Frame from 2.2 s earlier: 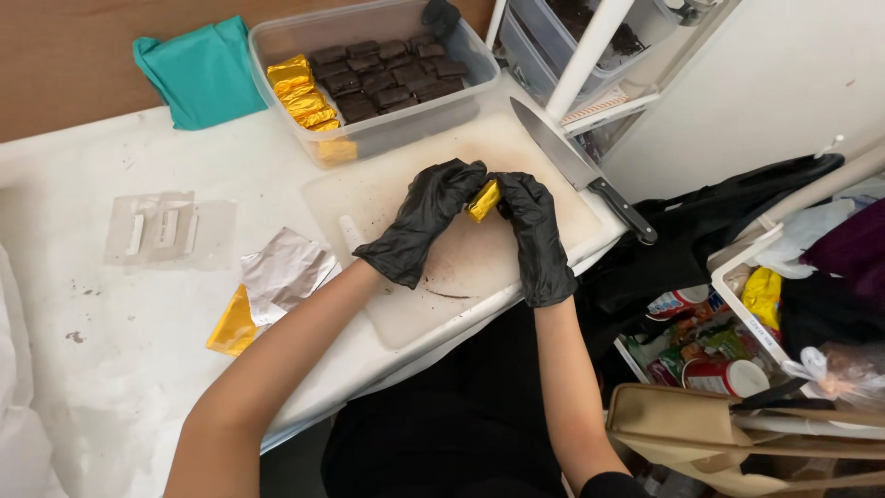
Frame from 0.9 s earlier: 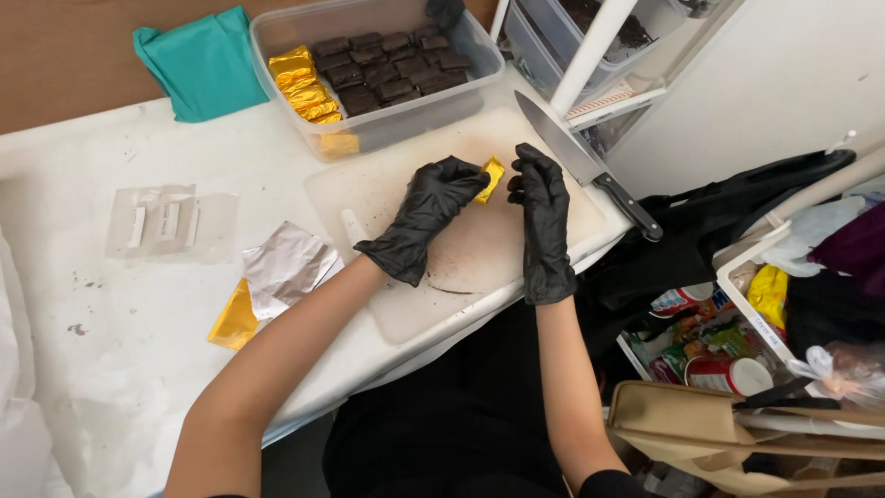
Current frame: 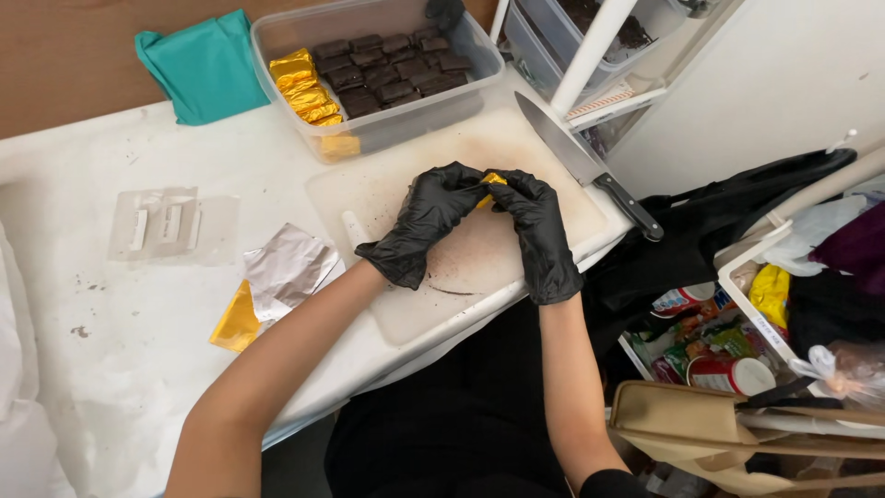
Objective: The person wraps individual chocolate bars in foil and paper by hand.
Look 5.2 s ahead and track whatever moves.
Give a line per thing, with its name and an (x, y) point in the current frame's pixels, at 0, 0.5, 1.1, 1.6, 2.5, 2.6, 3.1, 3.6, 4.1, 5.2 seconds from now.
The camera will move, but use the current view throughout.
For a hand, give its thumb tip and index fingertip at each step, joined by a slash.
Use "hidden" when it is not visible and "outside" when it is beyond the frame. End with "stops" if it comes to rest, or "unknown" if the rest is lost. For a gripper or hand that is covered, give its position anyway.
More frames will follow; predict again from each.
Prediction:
gold-wrapped chocolate bar: (489, 188) (482, 203) (475, 183) (476, 176) (477, 192) (480, 195) (478, 192) (490, 177) (485, 176) (278, 55)
left hand: (493, 175)/(482, 153) (492, 177)/(490, 147) (474, 168)/(477, 157) (485, 175)/(481, 157) (487, 168)/(482, 174) (491, 177)/(485, 183) (481, 172)/(472, 178) (487, 159)/(484, 167) (470, 164)/(464, 158) (336, 193)/(325, 178)
right hand: (484, 181)/(490, 171) (489, 188)/(490, 188) (502, 179)/(483, 187) (473, 201)/(473, 190) (464, 203)/(465, 204) (461, 203)/(461, 203) (467, 212)/(468, 196) (502, 184)/(510, 162) (484, 191)/(496, 158) (280, 52)/(275, 33)

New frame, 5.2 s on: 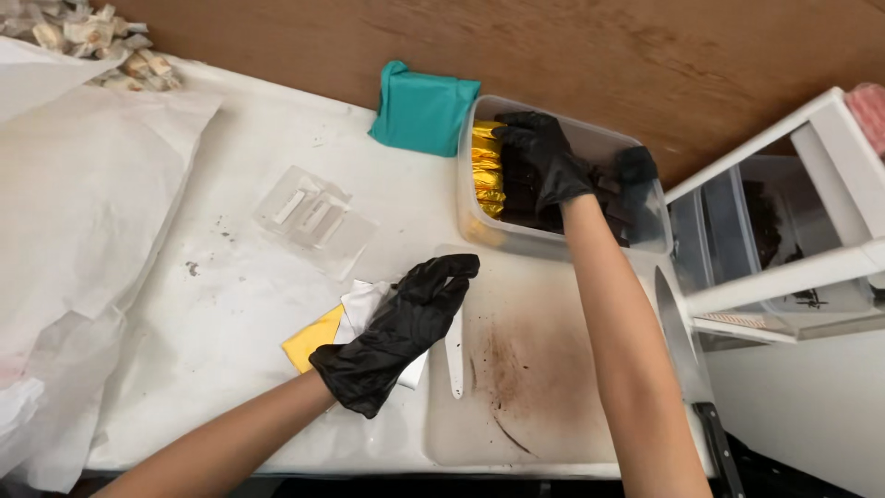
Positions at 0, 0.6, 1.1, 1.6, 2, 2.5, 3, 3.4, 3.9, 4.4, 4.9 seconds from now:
crumpled silver foil sheets: (362, 307) (362, 307) (362, 307) (362, 307) (362, 307) (362, 307) (362, 307) (362, 307) (362, 307) (403, 314) (446, 319)
left hand: (474, 285)/(469, 263) (464, 283)/(478, 264) (454, 272)/(469, 255) (462, 261)/(469, 253) (473, 271)/(467, 261) (463, 275)/(464, 258) (463, 275)/(470, 258) (464, 256)/(458, 225) (442, 229)/(447, 223) (439, 228)/(445, 229) (457, 308)/(455, 286)
right hand: (491, 128)/(494, 110) (545, 112)/(520, 129) (547, 167)/(569, 144) (539, 178)/(558, 159) (545, 228)/(559, 212) (545, 255)/(554, 239) (524, 172)/(530, 155) (527, 190)/(533, 171) (389, 354)/(416, 275) (425, 261)/(426, 257) (476, 306)/(482, 293)

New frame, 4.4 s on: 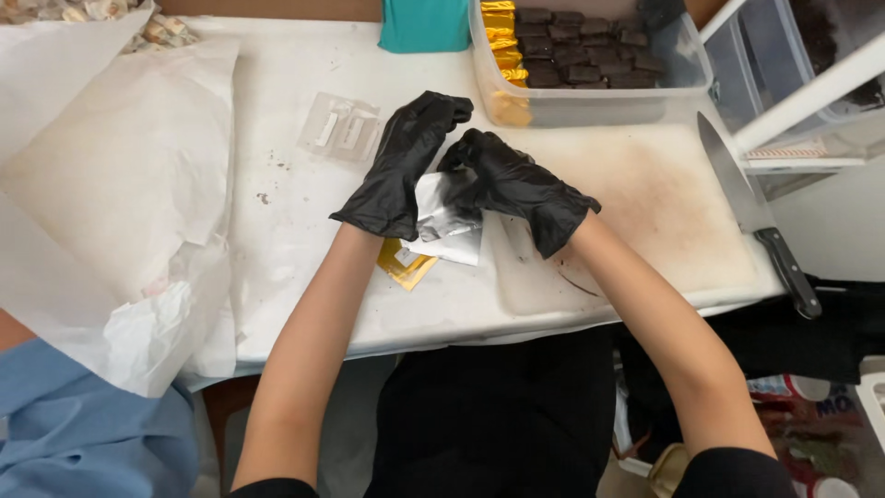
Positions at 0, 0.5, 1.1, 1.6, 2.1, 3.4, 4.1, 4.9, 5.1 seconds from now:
small square foil sheet: hidden (496, 173) (569, 206) (622, 206) (624, 206) (626, 207) (634, 218) (619, 215) (617, 213)
crumpled silver foil sheets: (447, 210) (487, 192) (553, 236) (486, 221) (459, 227) (450, 227) (435, 226) stops
left hand: (462, 92)/(467, 100) (496, 173)/(489, 158) (554, 204)/(539, 202) (489, 201)/(466, 202) (491, 179)/(472, 127) (449, 205)/(423, 177) (677, 186)/(660, 183) (615, 188)/(611, 176) (613, 187)/(608, 173)
right hand: (456, 152)/(456, 150) (512, 168)/(516, 158) (588, 209)/(591, 203) (658, 205)/(658, 209) (663, 209)/(669, 205) (663, 210)/(669, 207) (679, 206)/(685, 202) (663, 198)/(672, 187) (701, 193)/(701, 192)

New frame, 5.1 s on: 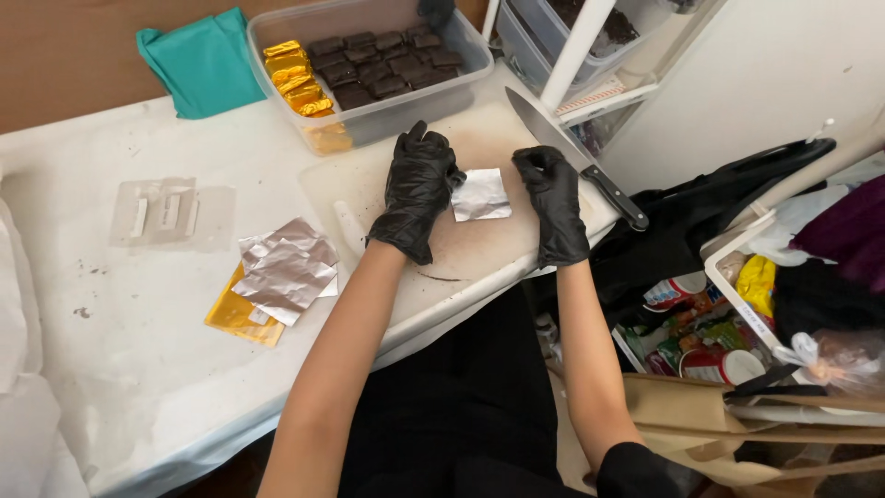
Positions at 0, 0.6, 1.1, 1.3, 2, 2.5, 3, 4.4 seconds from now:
dark chocolate bar: hidden hidden hidden hidden hidden (382, 77) (455, 85) (473, 185)
left hand: (458, 175)/(448, 164) (469, 193)/(479, 168) (470, 194)/(467, 166) (473, 190)/(456, 148) (458, 164)/(439, 121) (449, 142)/(430, 114) (437, 176)/(436, 137) (462, 194)/(451, 162)
right hand: (516, 157)/(518, 156) (465, 215)/(468, 176) (488, 182)/(484, 152) (497, 129)/(492, 108) (394, 27)/(392, 2) (370, 70)/(370, 42) (454, 74)/(455, 60) (484, 197)/(488, 170)

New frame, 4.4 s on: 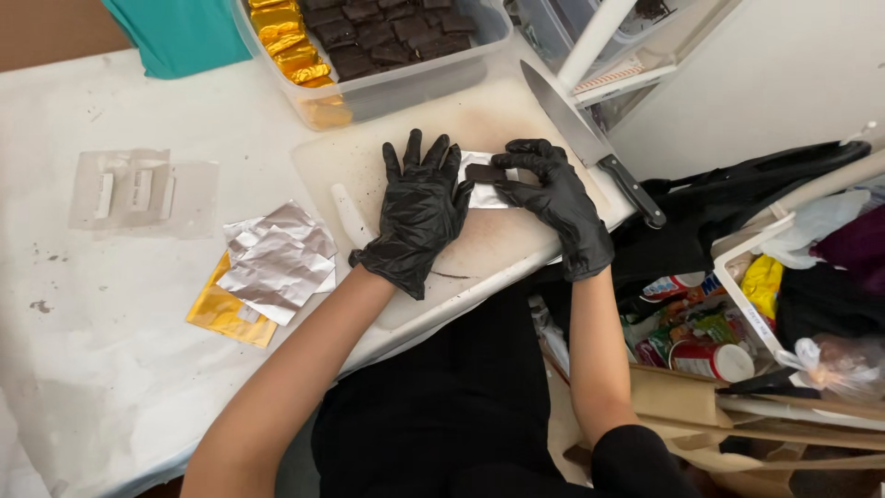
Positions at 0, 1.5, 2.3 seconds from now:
left hand: (471, 182)/(460, 145) (472, 192)/(479, 159) (468, 188)/(476, 156)
right hand: (496, 187)/(501, 157) (500, 170)/(506, 148) (505, 159)/(511, 142)

